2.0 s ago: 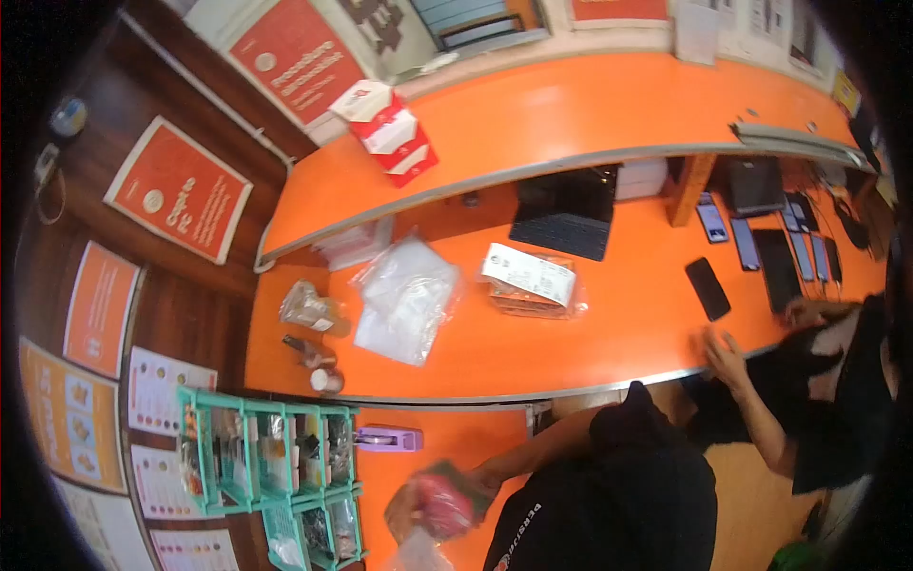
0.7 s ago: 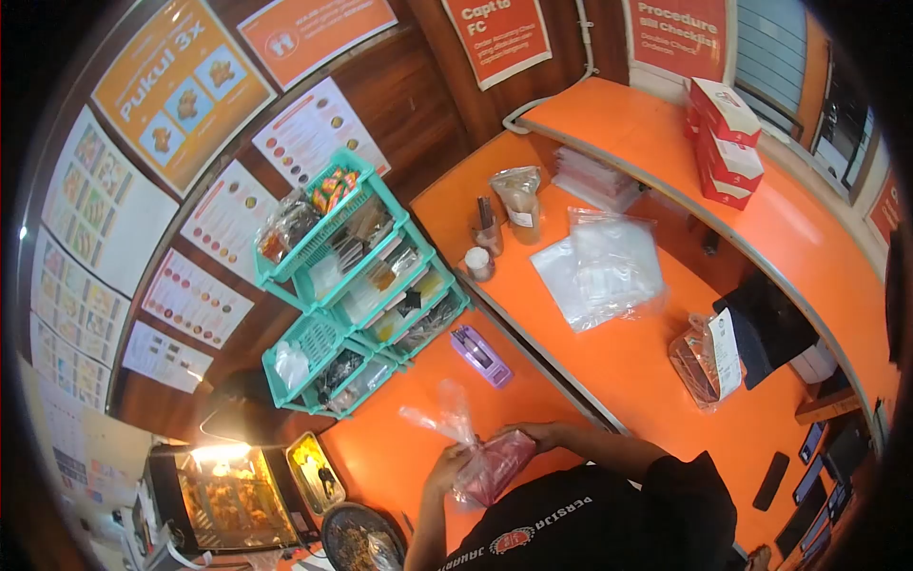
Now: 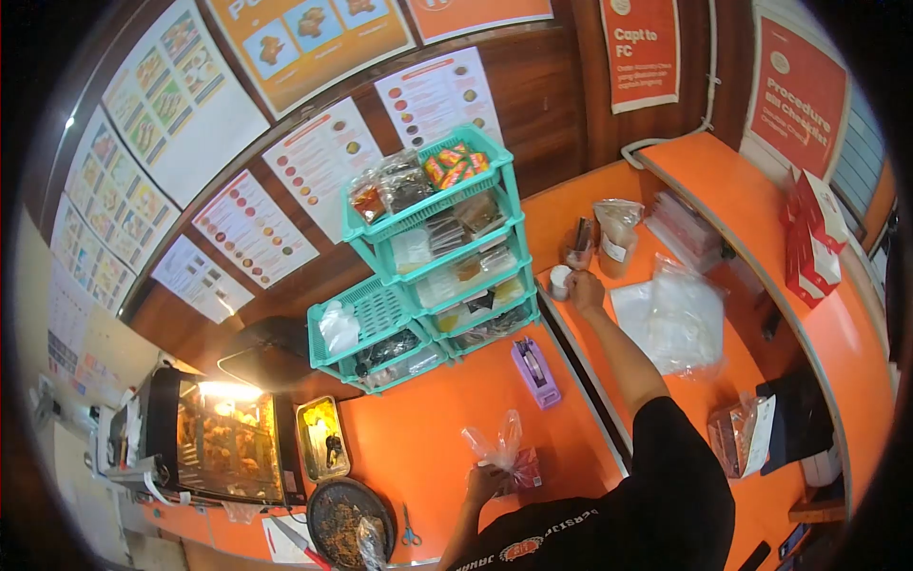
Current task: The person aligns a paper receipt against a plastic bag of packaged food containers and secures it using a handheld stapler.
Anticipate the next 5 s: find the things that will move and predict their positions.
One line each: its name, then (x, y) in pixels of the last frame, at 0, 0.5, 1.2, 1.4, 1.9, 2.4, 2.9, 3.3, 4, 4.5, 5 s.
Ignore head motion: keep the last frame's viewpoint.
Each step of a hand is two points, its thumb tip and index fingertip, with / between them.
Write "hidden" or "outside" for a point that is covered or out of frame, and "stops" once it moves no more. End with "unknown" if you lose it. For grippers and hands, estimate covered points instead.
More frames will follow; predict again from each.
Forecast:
red food box: (519, 470) (519, 470) (521, 491) hidden hidden hidden hidden hidden hidden hidden hidden
clear plastic bag: (504, 460) (509, 462) (514, 473) (513, 471) (506, 458) (502, 462) (499, 460) (496, 475) (511, 479) (513, 479) (517, 472)
right hand: (569, 282)/(570, 281) (574, 267)/(576, 267) (518, 475)/(519, 469) (520, 481)/(524, 476) (514, 480)/(517, 476) (513, 485)/(514, 477) (519, 483)/(517, 475) (522, 480)/(510, 472) (518, 478)/(514, 472) (515, 481)/(511, 473) (521, 480)/(519, 471)

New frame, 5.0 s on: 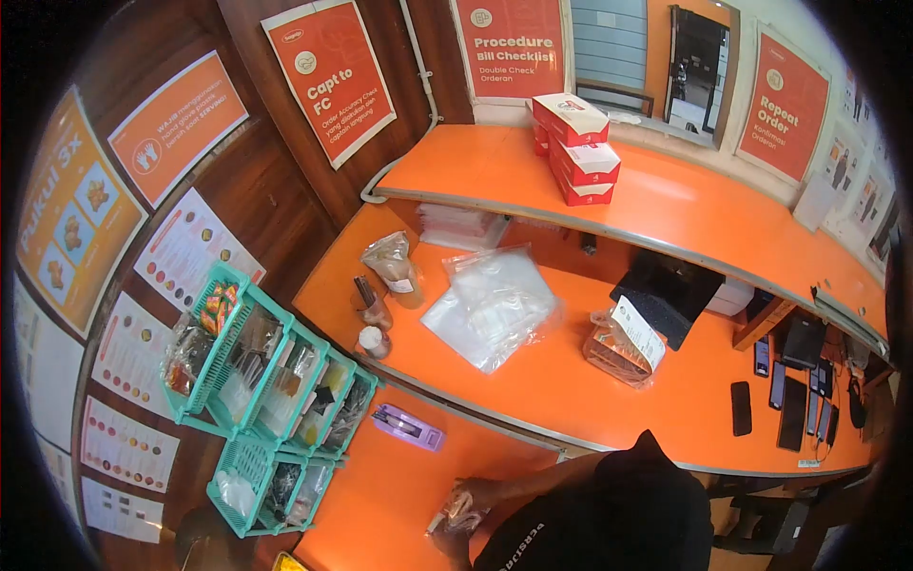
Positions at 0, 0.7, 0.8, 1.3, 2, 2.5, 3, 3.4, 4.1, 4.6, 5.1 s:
red food box: hidden (459, 524) (453, 529) (450, 533) (446, 534) (443, 534) (440, 538) (439, 537) (428, 542) stops
clear plastic bag: (456, 512) (456, 527) (448, 533) (437, 534) (430, 532) (435, 523) (433, 530) (437, 528) (438, 523) (439, 523) (439, 531)
white paper receipt: hidden hidden hidden hidden (445, 502) (443, 509) (439, 518) (439, 518) (433, 525) stops
small purple stapler: hidden hidden hidden hidden (390, 422) (390, 422) (390, 422) (390, 422) (380, 416) (415, 466) (440, 516)
left hand: (464, 516)/(452, 515) (451, 532)/(443, 524) (422, 544)/(418, 539) unknown
right hand: (462, 517)/(455, 511) (473, 532)/(459, 523) (466, 517)/(457, 512) (437, 484)/(434, 483) (434, 505)/(432, 503) (434, 514)/(429, 506) (434, 521)/(429, 514) (426, 520)/(428, 514) (374, 425)/(380, 406) (403, 472)/(398, 464) (430, 529)/(418, 517)

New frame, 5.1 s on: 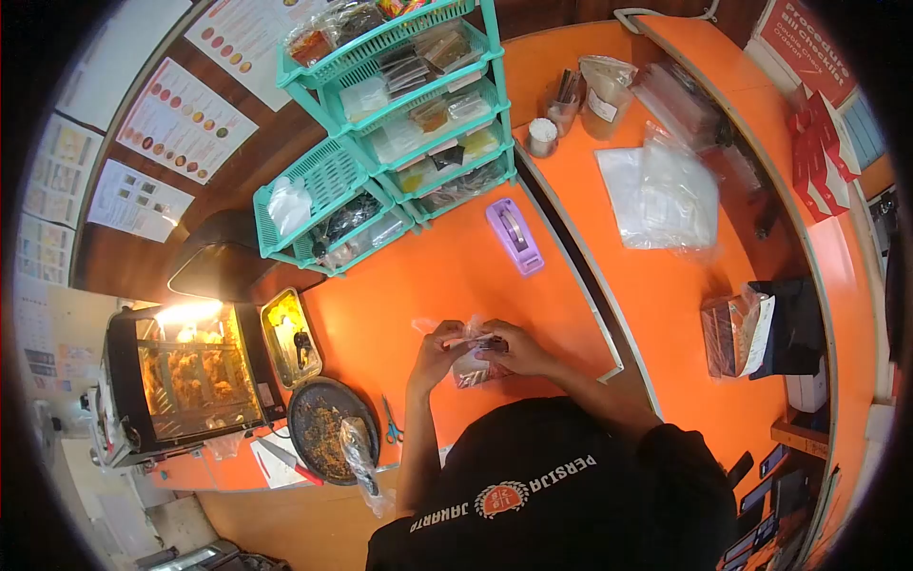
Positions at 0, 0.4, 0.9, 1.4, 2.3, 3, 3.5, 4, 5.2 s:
right hand: (479, 355)/(475, 334) (476, 364)/(475, 350) (479, 362)/(475, 341) (481, 358)/(483, 334) (481, 355)/(486, 337) (480, 362)/(497, 329) (474, 353)/(494, 318) (479, 345)/(490, 306) (474, 362)/(478, 336)

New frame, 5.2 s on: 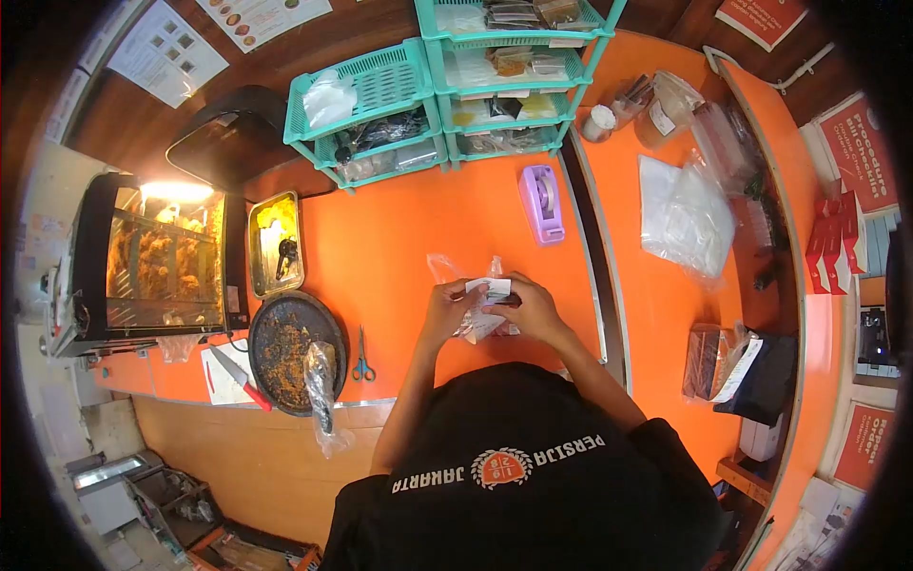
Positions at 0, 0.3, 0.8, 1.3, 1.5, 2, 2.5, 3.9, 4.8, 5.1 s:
clear plastic bag: (481, 313) (480, 313) (481, 310) (480, 310) (479, 309) (477, 310) (475, 309) (470, 298) (475, 306) (477, 305)
white paper receipt: (485, 304) (483, 306) (487, 303) (485, 300) (485, 299) (479, 297) (472, 291) (479, 295) stops
right hand: (487, 310)/(495, 286) (486, 309)/(496, 299) (488, 306)/(496, 294) (487, 310)/(493, 287) (484, 305)/(493, 282) (491, 301)/(495, 287) (480, 309)/(484, 290) (509, 271)/(499, 273) (480, 295)/(481, 287) (482, 292)/(480, 285)

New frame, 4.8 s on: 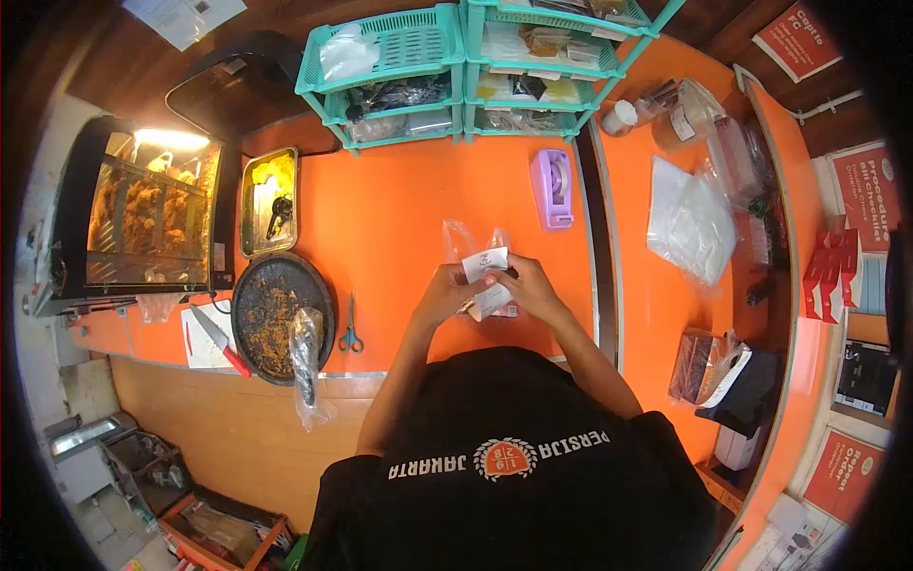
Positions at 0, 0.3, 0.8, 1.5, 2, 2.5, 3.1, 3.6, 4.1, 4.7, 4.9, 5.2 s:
white paper receipt: (486, 277) (486, 279) (488, 278) (500, 301) (505, 311) (488, 287) (482, 284) (485, 277) stops
left hand: (489, 278)/(492, 277) (492, 280)/(493, 275) (492, 264)/(492, 258) (490, 276)/(489, 272) (491, 282)/(491, 273) (486, 270)/(484, 264) (481, 266)/(486, 263) (487, 262)/(492, 271) (487, 261)/(488, 271) (491, 265)/(495, 268) stops
right hand: (488, 273)/(489, 265) (490, 271)/(488, 264) (491, 282)/(498, 258) (506, 269)/(494, 271) (503, 266)/(493, 274) (491, 288)/(508, 262) (489, 285)/(494, 266) (495, 272)/(504, 259) (498, 267)/(506, 260) stops

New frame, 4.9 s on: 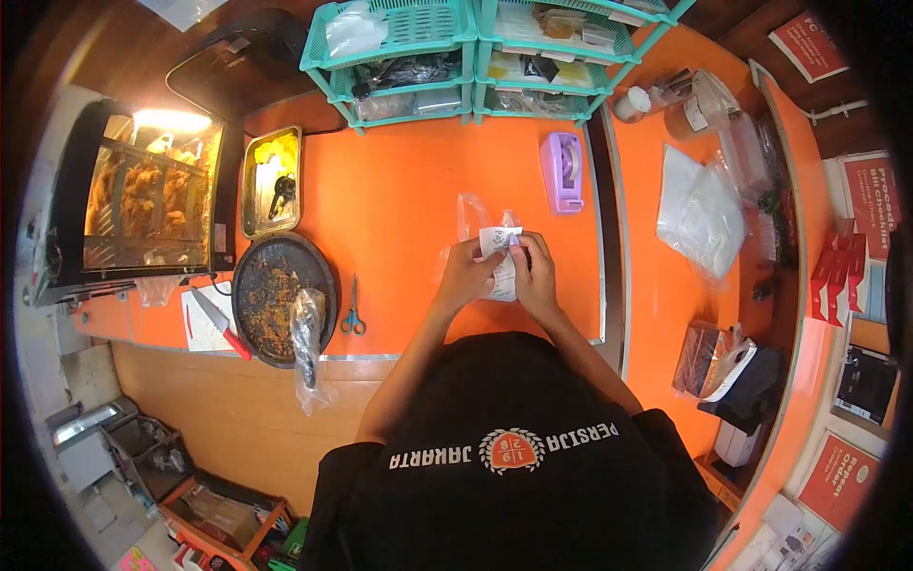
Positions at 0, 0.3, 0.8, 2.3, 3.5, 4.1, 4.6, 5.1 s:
right hand: (514, 246)/(514, 242) (514, 246)/(514, 242) (522, 249)/(519, 244) (498, 257)/(509, 247) (509, 259)/(515, 257) (514, 249)/(523, 243) stops

